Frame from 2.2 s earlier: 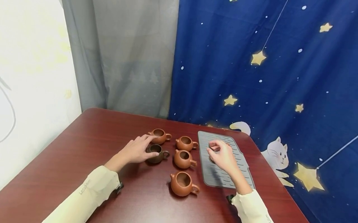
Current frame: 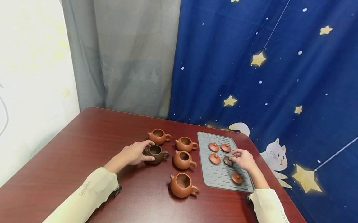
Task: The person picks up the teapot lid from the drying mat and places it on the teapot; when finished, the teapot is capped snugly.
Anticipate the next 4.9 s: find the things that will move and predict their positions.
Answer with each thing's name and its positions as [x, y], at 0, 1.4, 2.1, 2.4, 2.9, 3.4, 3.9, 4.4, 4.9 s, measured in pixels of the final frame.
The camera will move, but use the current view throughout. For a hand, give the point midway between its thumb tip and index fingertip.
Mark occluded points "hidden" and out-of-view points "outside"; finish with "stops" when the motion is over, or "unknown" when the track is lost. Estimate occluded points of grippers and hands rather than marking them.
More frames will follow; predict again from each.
dark brown teapot lid: [228, 161] [229, 160] [221, 152] [212, 149] [205, 148] [194, 146] [184, 145] [176, 146] [171, 148]
right hand: [229, 157] [229, 160] [220, 151] [213, 149] [204, 148] [193, 145] [184, 145] [175, 145] [169, 147]

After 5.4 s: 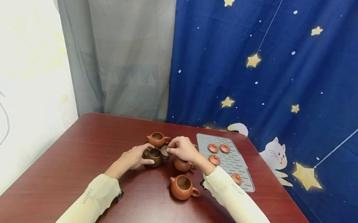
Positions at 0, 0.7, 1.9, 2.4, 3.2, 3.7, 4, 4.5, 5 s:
dark brown teapot lid: [166, 151] [159, 151] [154, 152] stops
left hand: [151, 155] [151, 155] [151, 154] [150, 155] [150, 155] [150, 154] [155, 155] [164, 158] [172, 169]
right hand: [164, 150] [157, 150] [153, 151] [152, 151] [157, 153] [164, 152] [169, 153] [179, 152] [189, 153]

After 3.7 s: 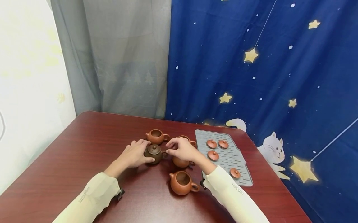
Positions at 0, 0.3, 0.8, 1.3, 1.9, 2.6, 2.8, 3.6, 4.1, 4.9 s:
reddish clay teapot lid: [213, 155] [213, 155] [213, 155] hidden hidden [213, 155] [212, 155] [212, 155] [210, 154] [205, 155]
left hand: [149, 151] [153, 152] [163, 155] [171, 166] [178, 178] [178, 181] stops
right hand: [163, 150] [167, 150] [178, 149] [188, 149] [201, 150] [209, 151] [210, 153] [210, 153] [209, 152] [203, 153]

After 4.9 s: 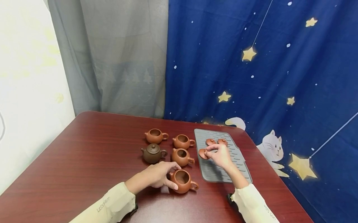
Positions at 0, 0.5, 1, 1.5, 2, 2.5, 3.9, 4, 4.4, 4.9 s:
reddish clay teapot lid: [204, 154] [200, 156] [196, 159] [192, 162] [187, 167] [184, 171] [182, 176] stops
right hand: [203, 152] [199, 155] [195, 157] [190, 161] [186, 166] [183, 171] [180, 175] stops

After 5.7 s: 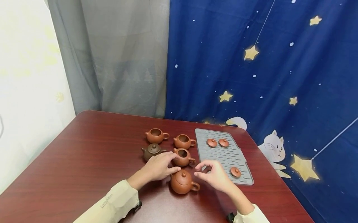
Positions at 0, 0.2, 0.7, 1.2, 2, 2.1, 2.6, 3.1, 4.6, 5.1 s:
reddish clay teapot lid: [235, 172] [235, 172] [235, 172] [235, 172] [235, 172] [235, 172] [236, 172] [235, 172] [211, 164] [206, 161]
left hand: [177, 164] [178, 161] [177, 156] stops
right hand: [192, 173] [196, 172] [206, 170] [216, 170] [229, 172] [230, 172] [233, 173] [233, 172] [208, 163] [203, 161]

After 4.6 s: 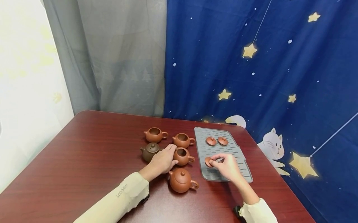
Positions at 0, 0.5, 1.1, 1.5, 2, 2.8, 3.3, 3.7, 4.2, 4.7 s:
reddish clay teapot lid: [210, 162] [204, 159] [198, 157] [195, 156] [192, 154] [185, 151] [183, 150] stops
right hand: [207, 162] [202, 159] [196, 157] [193, 156] [190, 154] [184, 152] stops

